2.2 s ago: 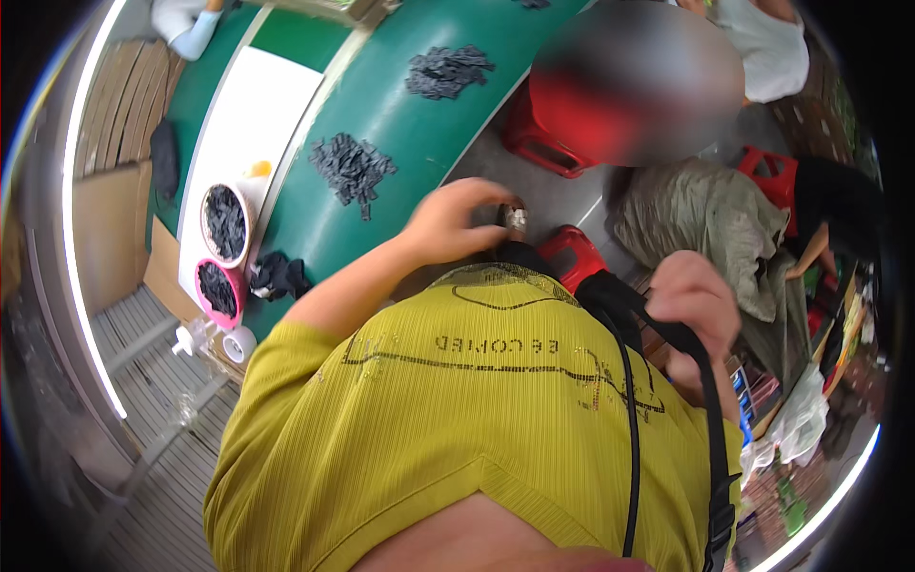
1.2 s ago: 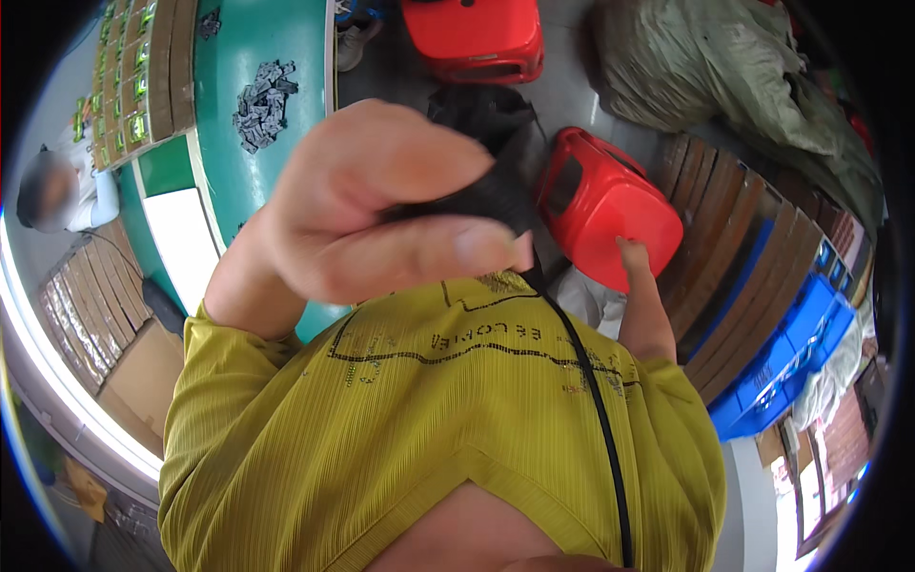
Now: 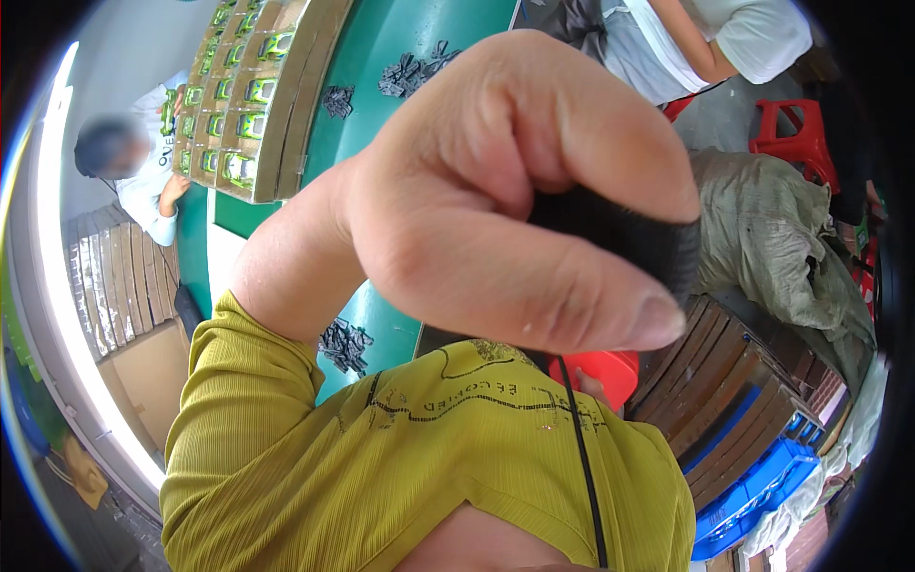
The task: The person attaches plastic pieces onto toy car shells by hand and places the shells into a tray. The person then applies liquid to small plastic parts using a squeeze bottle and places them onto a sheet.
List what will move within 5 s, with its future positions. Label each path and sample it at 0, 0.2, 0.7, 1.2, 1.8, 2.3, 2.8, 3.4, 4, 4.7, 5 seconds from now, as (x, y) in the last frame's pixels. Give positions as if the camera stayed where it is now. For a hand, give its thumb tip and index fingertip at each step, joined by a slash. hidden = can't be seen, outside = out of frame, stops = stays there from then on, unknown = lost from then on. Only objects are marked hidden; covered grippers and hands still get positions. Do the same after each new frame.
black pouch bag with strap: (480, 305) (507, 199) (538, 44) (467, 172) (504, 221) (477, 219) (559, 202) (578, 184) (544, 217) stops
red plastic stool: (600, 372) (590, 352) (586, 325) (609, 310) hidden hidden hidden hidden hidden hidden hidden
left hand: (546, 346)/(651, 305) (544, 212)/(598, 166) (475, 105)/(496, 86) (515, 91)/(504, 94) (541, 143)/(536, 129) (508, 131)/(493, 134) (562, 170)/(537, 169) (560, 208)/(546, 182) (417, 349)/(414, 347) (374, 354)/(377, 352) (481, 419)/(479, 414)
right hand: (573, 356)/(590, 361) (571, 372)/(580, 380) (572, 359)/(576, 367) (623, 357)/(631, 359) (615, 320)/(621, 320) (627, 315)/(630, 317) (577, 195)/(584, 159) (615, 184)/(619, 159) (626, 181)/(631, 175) (600, 29)/(588, 21) (662, 84)/(670, 83)

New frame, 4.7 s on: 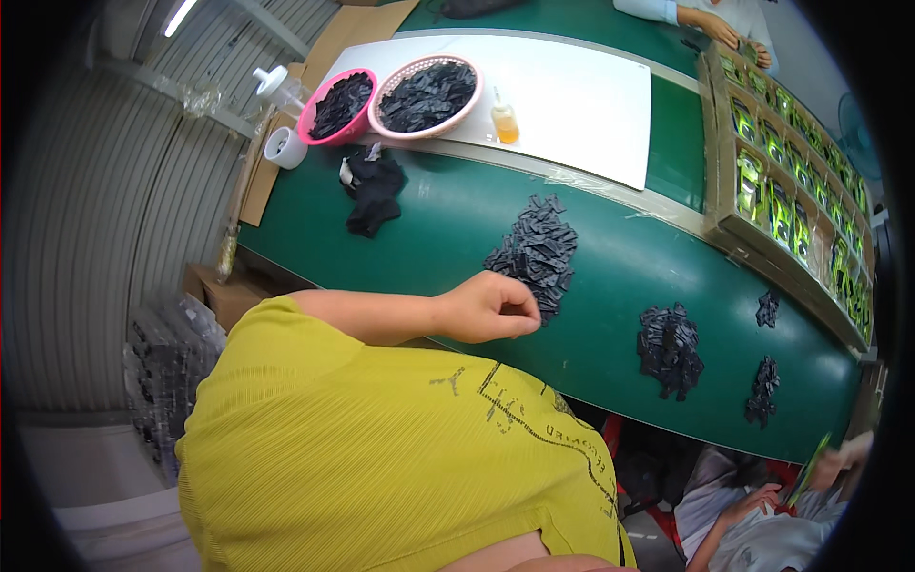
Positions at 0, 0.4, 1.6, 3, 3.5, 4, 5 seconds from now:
green toy car shell: hidden hidden hidden (778, 190) (618, 390) (583, 343) (589, 338)
small black plastic piece: hidden hidden hidden hidden hidden (771, 421) (597, 330)
left hand: (531, 329)/(529, 327) (402, 392)/(403, 384) (539, 240)/(556, 207) (597, 327)/(597, 323) (601, 365)/(646, 356) (560, 356)/(577, 316) (581, 326)/(588, 311)
right hand: (740, 482)/(746, 471) (701, 537)/(699, 540) (731, 346)/(737, 335) (775, 196)/(793, 207) (634, 374)/(617, 366) (771, 415)/(775, 414) (610, 341)/(612, 336)

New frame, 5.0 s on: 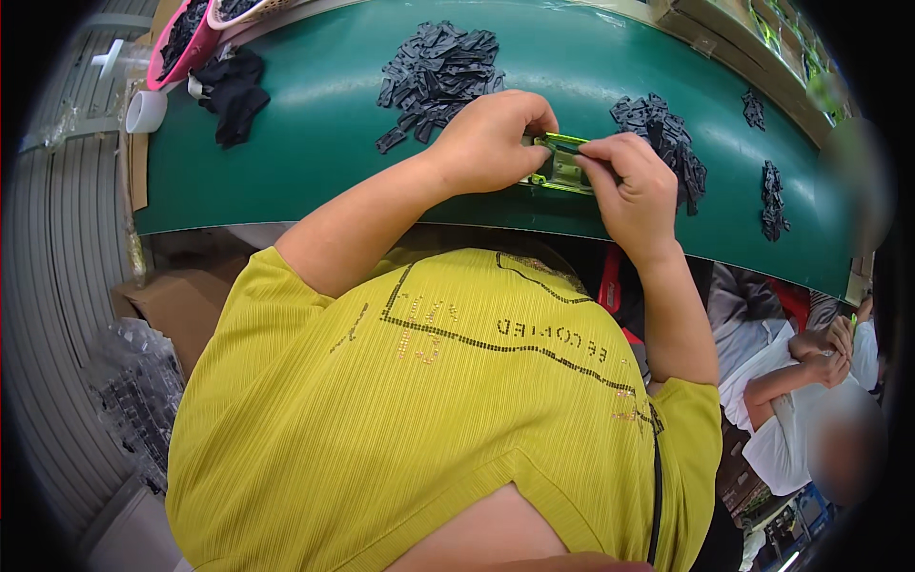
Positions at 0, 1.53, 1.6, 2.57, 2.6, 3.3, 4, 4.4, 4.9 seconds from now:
green toy car shell: (558, 163) (557, 179) (550, 171) (548, 179) (550, 178) (561, 179) (577, 178) (563, 182) (562, 186)
small black plastic piece: hidden hidden hidden hidden hidden (734, 116) (605, 190) (560, 192) (556, 195)
left hand: (542, 151)/(544, 131) (544, 148)/(540, 142) (540, 154)/(536, 146) (541, 161)/(534, 149) (538, 163)/(533, 150) (530, 196)/(557, 142) (535, 187)/(573, 143) (541, 197)/(577, 153) (544, 200)/(578, 159)
right hand: (587, 159)/(589, 151) (582, 163)/(585, 160) (581, 161)/(580, 153) (573, 172)/(579, 166) (572, 173)/(579, 166) (736, 116)/(744, 124) (621, 198)/(619, 190) (585, 197)/(577, 192) (590, 209)/(576, 200)

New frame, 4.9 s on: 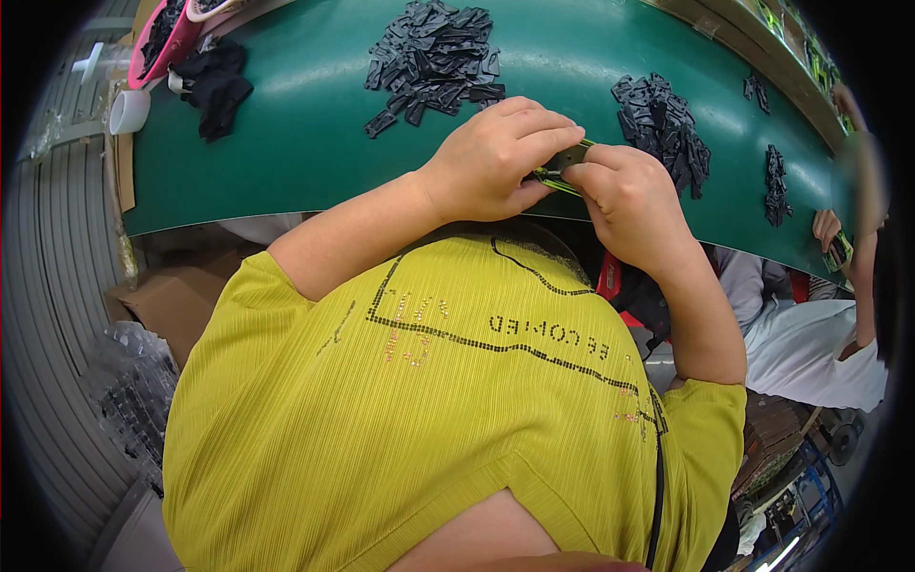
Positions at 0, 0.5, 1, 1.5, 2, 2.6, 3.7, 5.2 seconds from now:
green toy car shell: (563, 166) (570, 163) (572, 159) (581, 165) (591, 225) (578, 238) (578, 126) (606, 138)
left hand: (544, 181)/(581, 138) (544, 186)/(542, 175) (544, 181)/(549, 169) (551, 174)/(570, 149) (576, 157)/(601, 145) (566, 162)/(580, 152) (546, 68)/(544, 57) (572, 89)/(567, 63)
right hand: (594, 190)/(579, 181) (581, 196)/(584, 189) (584, 192)/(578, 181) (609, 199)/(607, 172) (608, 163)/(615, 150) (604, 184)/(603, 172) (559, 192)/(567, 176) (581, 163)/(551, 165)

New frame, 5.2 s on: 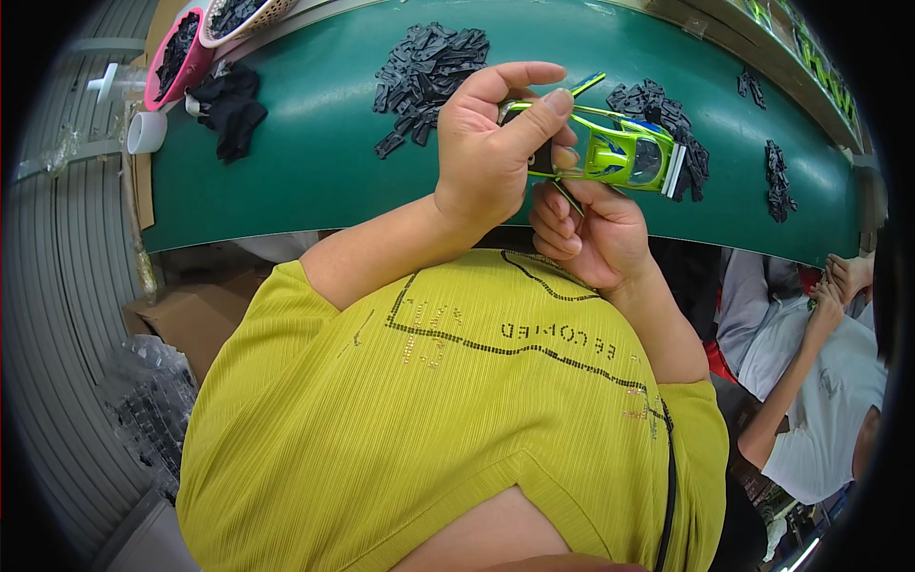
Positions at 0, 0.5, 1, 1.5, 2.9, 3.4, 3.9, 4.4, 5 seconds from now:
green toy car shell: (600, 147) (582, 131) (586, 142) (590, 218) (568, 168) (668, 126) outside outside outside
green toy car shell: hidden hidden hidden hidden (761, 5) (761, 5) (761, 5) (746, 7) (671, 221)
left hand: (563, 103)/(558, 78) (536, 82)/(537, 79) (537, 92)/(543, 93) (573, 130)/(584, 138) (575, 117)/(567, 107) (624, 65)/(618, 44) (631, 137)/(635, 105) (628, 144)/(638, 122) (630, 190)/(676, 177)
right hand: (580, 174)/(551, 178) (567, 194)/(575, 185) (563, 191)/(568, 185) (605, 162)/(604, 150) (574, 207)/(591, 137) (720, 138)/(706, 116) outside (743, 16)/(762, 25) (655, 202)/(637, 188)

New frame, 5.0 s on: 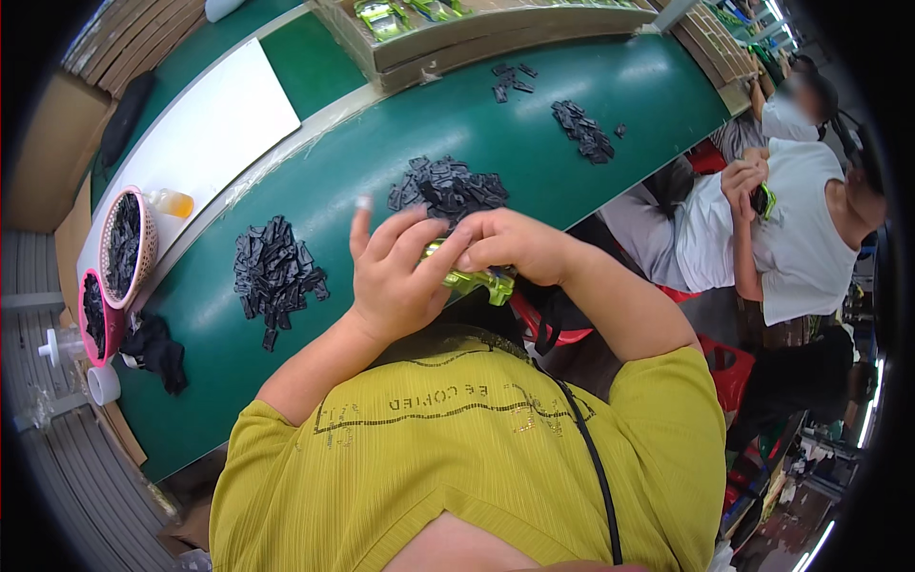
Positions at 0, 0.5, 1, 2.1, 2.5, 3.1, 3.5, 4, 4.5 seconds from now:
green toy car shell: (472, 273) (400, 281) (386, 289) (373, 291) (378, 295) (395, 302) (398, 303) (391, 281) (390, 274)
small black plastic piece: (619, 130) (623, 122) (602, 96) (342, 297) (353, 294) hidden hidden hidden hidden
left hand: (442, 265)/(461, 232) (387, 308)/(370, 264) (381, 319)/(362, 270) (375, 279)/(371, 267) (379, 279)/(373, 269) (381, 285)/(378, 281) (388, 287)/(381, 284) (396, 305)/(378, 259) (401, 298)/(379, 255)
right hand: (463, 260)/(449, 256) (618, 121)/(631, 123) (602, 98)/(607, 91) (394, 264)/(392, 262) (399, 264)/(399, 259) (407, 278)/(413, 269) (414, 281)/(418, 271) (414, 254)/(418, 240) (514, 96)/(532, 95)

